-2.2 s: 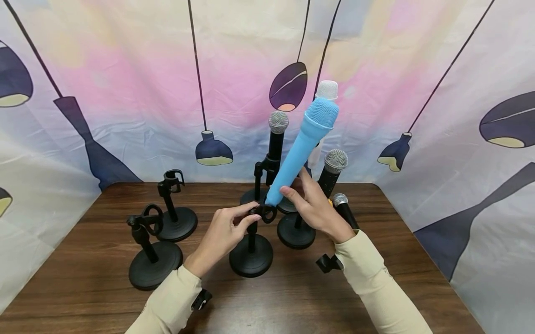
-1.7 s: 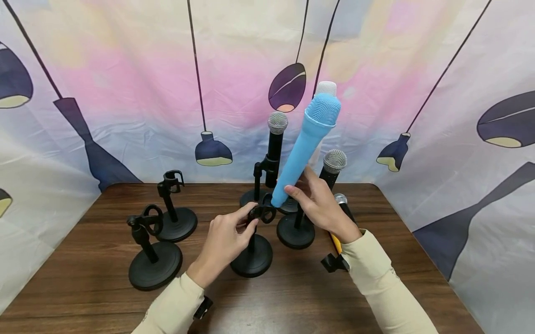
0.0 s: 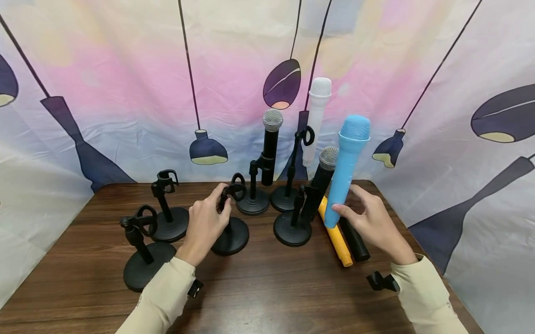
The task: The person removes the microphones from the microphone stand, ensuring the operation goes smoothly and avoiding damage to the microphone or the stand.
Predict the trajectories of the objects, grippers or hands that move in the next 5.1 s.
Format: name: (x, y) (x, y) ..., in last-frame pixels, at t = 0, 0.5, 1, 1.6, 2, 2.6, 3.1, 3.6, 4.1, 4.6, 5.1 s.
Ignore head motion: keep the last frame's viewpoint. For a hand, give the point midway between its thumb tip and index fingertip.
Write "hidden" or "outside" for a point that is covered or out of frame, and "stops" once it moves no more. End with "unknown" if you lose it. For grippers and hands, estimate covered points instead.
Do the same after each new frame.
light blue microphone: (346, 172) (357, 179) (362, 187) (362, 199) (363, 209) (363, 220) (362, 225) stops
black microphone stand with double-ring holder: (228, 217) (223, 211) (220, 205) (218, 203) (217, 201) (216, 197) (214, 196) stops
left hand: (222, 192) (216, 186) (211, 182) (209, 178) (209, 177) (206, 174) (204, 171) (204, 171) (202, 174) (214, 202) (233, 227)
right hand: (328, 198) (342, 203) (350, 209) (361, 213) (362, 222) (363, 230) (360, 234) (358, 234) (359, 233) (355, 222) (320, 224)

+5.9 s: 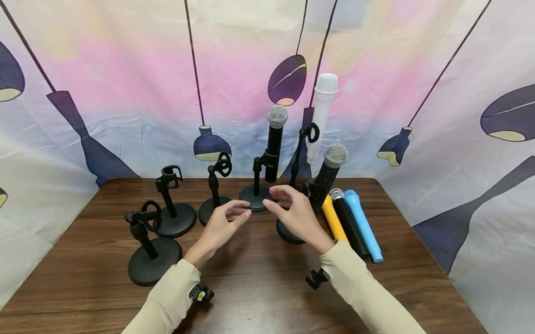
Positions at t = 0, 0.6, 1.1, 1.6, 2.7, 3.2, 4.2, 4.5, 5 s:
black microphone with silver mesh head: (274, 144) (274, 144) (274, 144) (274, 143) (274, 153) (274, 158) (271, 166) (270, 169) (267, 174)
black microphone stand with clip holder: (257, 182) (257, 182) (257, 182) (256, 182) (256, 192) (256, 199) (252, 211) (251, 214) (248, 220)
left hand: (244, 209) (244, 212) (246, 215) (245, 215) (244, 195) (247, 186) (253, 185) (252, 189) (249, 197)
right hand: (260, 195) (266, 164) (269, 151) (260, 153) (260, 162) (261, 167) (257, 177) (255, 180) (252, 187)

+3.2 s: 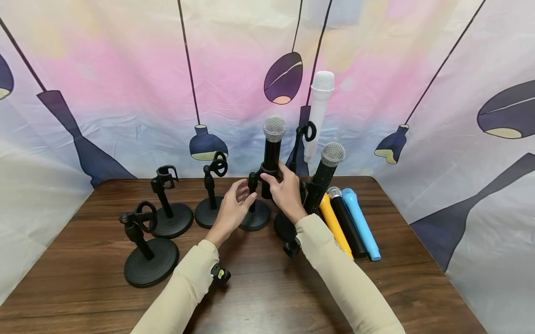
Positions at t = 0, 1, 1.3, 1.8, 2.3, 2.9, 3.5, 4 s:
black microphone with silver mesh head: (271, 158) (267, 166) (266, 168) (263, 174) (261, 180) stops
black microphone stand with clip holder: (252, 199) (249, 211) (248, 214) (244, 220) (242, 227) stops
left hand: (244, 186) (250, 185) (249, 189) (245, 196) (243, 203) stops
right hand: (258, 166) (253, 176) (252, 180) (248, 187) (248, 192) (249, 188) stops

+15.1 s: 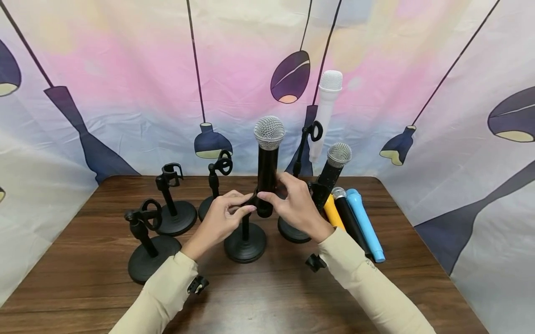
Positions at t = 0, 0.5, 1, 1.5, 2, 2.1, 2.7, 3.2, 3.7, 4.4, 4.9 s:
black microphone with silver mesh head: (267, 166) (266, 166) (267, 163) (267, 162) (266, 162) (267, 160) (267, 159) (266, 159) (266, 158) (268, 155) (269, 150)

